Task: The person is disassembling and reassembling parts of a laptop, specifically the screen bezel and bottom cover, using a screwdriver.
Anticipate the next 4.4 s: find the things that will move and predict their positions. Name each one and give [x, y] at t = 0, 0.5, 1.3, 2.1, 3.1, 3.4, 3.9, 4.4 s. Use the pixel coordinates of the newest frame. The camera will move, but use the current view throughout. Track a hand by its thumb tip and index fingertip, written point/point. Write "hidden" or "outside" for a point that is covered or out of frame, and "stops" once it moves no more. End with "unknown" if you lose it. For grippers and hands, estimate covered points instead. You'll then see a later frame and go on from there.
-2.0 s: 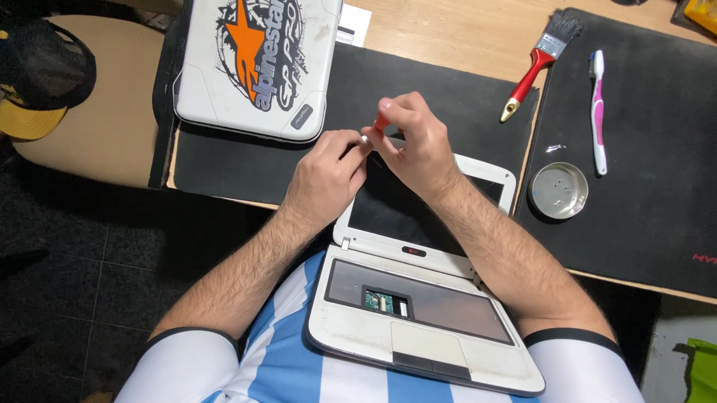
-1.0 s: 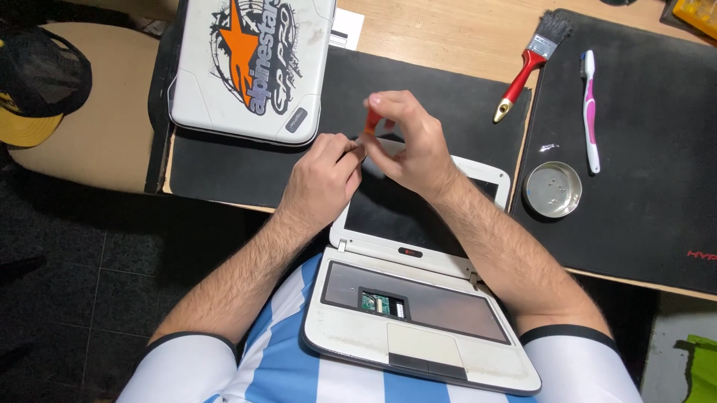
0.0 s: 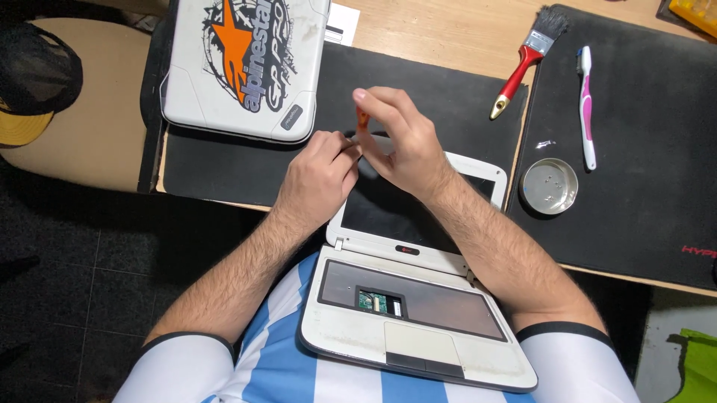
red and orange screwdriver: [362, 118] [371, 117] [370, 112] [369, 115] [369, 118] [370, 119] [367, 121] [422, 117]
left hand: [353, 157]/[357, 153] [354, 157]/[354, 156] [355, 155]/[355, 155] [356, 155]/[353, 157] [355, 156]/[355, 157] [354, 156]/[354, 157] [352, 157]/[353, 157] [351, 155]/[362, 140]
right hand: [356, 126]/[352, 91] [362, 122]/[368, 95] [366, 120]/[368, 92] [363, 124]/[369, 100] [364, 126]/[368, 102] [364, 128]/[373, 107] [365, 129]/[367, 106] [409, 132]/[437, 87]

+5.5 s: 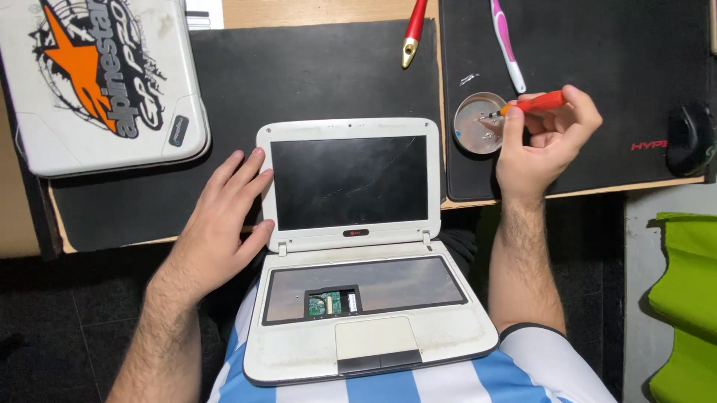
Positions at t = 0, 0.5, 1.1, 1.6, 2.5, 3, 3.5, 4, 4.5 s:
red and orange screwdriver: [529, 105] [346, 173] [302, 193] [293, 200] [293, 201] [292, 206] [267, 255] [264, 248] [288, 244]
left hand: [269, 222]/[270, 170] [273, 238]/[268, 165] [275, 236]/[266, 167] [275, 239]/[268, 166] [280, 240]/[268, 165] [282, 239]/[269, 166] [288, 239]/[268, 167] [292, 245]/[270, 168] [290, 236]/[270, 168]
right hand: [517, 108]/[564, 91] [346, 187]/[349, 133] [305, 203]/[289, 162] [293, 208]/[283, 180] [294, 209]/[283, 180] [294, 216]/[282, 187] [274, 263]/[254, 267] [274, 260]/[245, 256] [282, 258]/[287, 245]

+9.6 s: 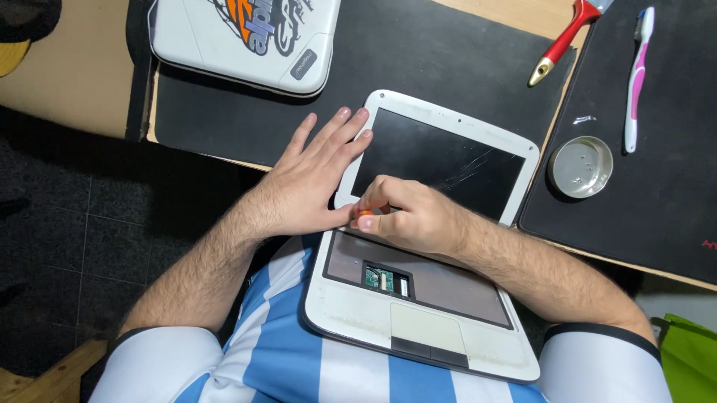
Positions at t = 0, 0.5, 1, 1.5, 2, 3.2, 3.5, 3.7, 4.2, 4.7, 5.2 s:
small white laptop with dark underside: [423, 240] [424, 240] [425, 241] [423, 241] [419, 237] [437, 163] [435, 162] [437, 162] [429, 159] stops
red and orange screwdriver: [364, 214] [363, 210] [359, 209] [365, 205] [544, 283] [549, 216] [538, 210] [537, 214] [524, 234] [509, 160] [583, 228]
left hand: [353, 209]/[373, 134] [349, 211]/[372, 135] [349, 214]/[372, 135] [348, 208]/[373, 135] [323, 190]/[346, 178] [341, 173]/[337, 166] [342, 168]/[336, 163] [347, 153]/[334, 147] [402, 140]/[393, 83] [365, 181]/[372, 157] [364, 206]/[387, 157]
right hand: [357, 228]/[359, 219] [361, 220]/[362, 215] [357, 222]/[351, 217] [371, 212]/[362, 204] [516, 291]/[514, 283] [507, 213]/[530, 193] [503, 206]/[525, 186] [496, 215]/[532, 185] [491, 228]/[526, 192] [500, 151]/[515, 115] [545, 217]/[566, 224]

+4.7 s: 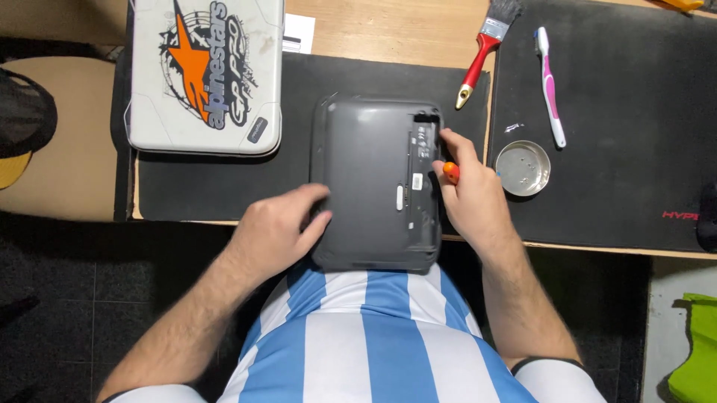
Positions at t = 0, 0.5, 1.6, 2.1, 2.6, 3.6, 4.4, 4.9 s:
small white laptop with dark underside: [375, 182] [377, 180] [391, 165] [394, 153] [397, 162] [390, 156] [384, 166] [384, 168]
red and orange screwdriver: [450, 171] [531, 218] [443, 48] [443, 64] [527, 42] [475, 50] [489, 115] [484, 132]
round metal screw tin: [522, 168] [522, 168] [429, 61] [420, 67] stops
left hand: [328, 214]/[330, 192] [329, 236]/[342, 190] [390, 242]/[402, 150] [396, 105]/[378, 90] [393, 117]/[384, 103] [395, 111]/[377, 101] [423, 163]/[412, 140] [429, 171]/[431, 135]
right hand: [439, 165]/[445, 133] [498, 215]/[517, 217] [421, 93]/[437, 37] [416, 97]/[446, 67] [550, 18]/[516, 38] [451, 49]/[475, 38] [475, 112]/[519, 92] [466, 128]/[505, 124]

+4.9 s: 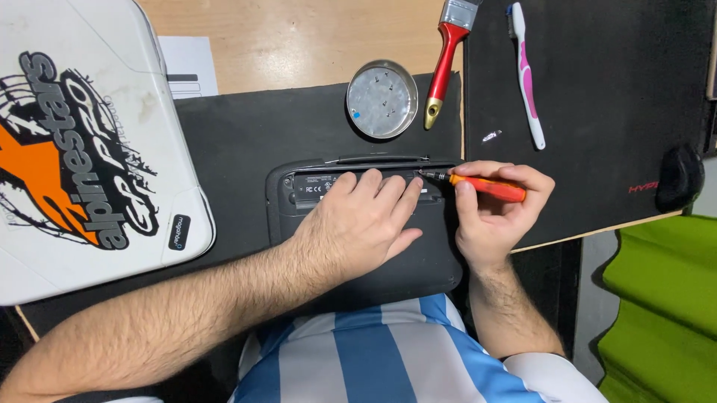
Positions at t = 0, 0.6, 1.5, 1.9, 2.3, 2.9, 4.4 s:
small white laptop with dark underside: [366, 234] [367, 228] [367, 231] [366, 233] [353, 235] [345, 235] [343, 239]
red and orange screwdriver: [479, 185] [486, 188] [494, 189] [484, 187] [387, 173] [375, 176] [386, 190]
left hand: [420, 231]/[415, 184] [412, 254]/[398, 183] [434, 248]/[416, 170] [373, 240]/[366, 206] [345, 236]/[324, 190] [350, 242]/[325, 183] [325, 201]/[317, 205]
right hand: [457, 179]/[504, 174] [472, 181]/[517, 181] [480, 180]/[525, 179] [468, 183]/[511, 176] [374, 174]/[400, 161] [368, 176]/[390, 178] [373, 192]/[404, 181]

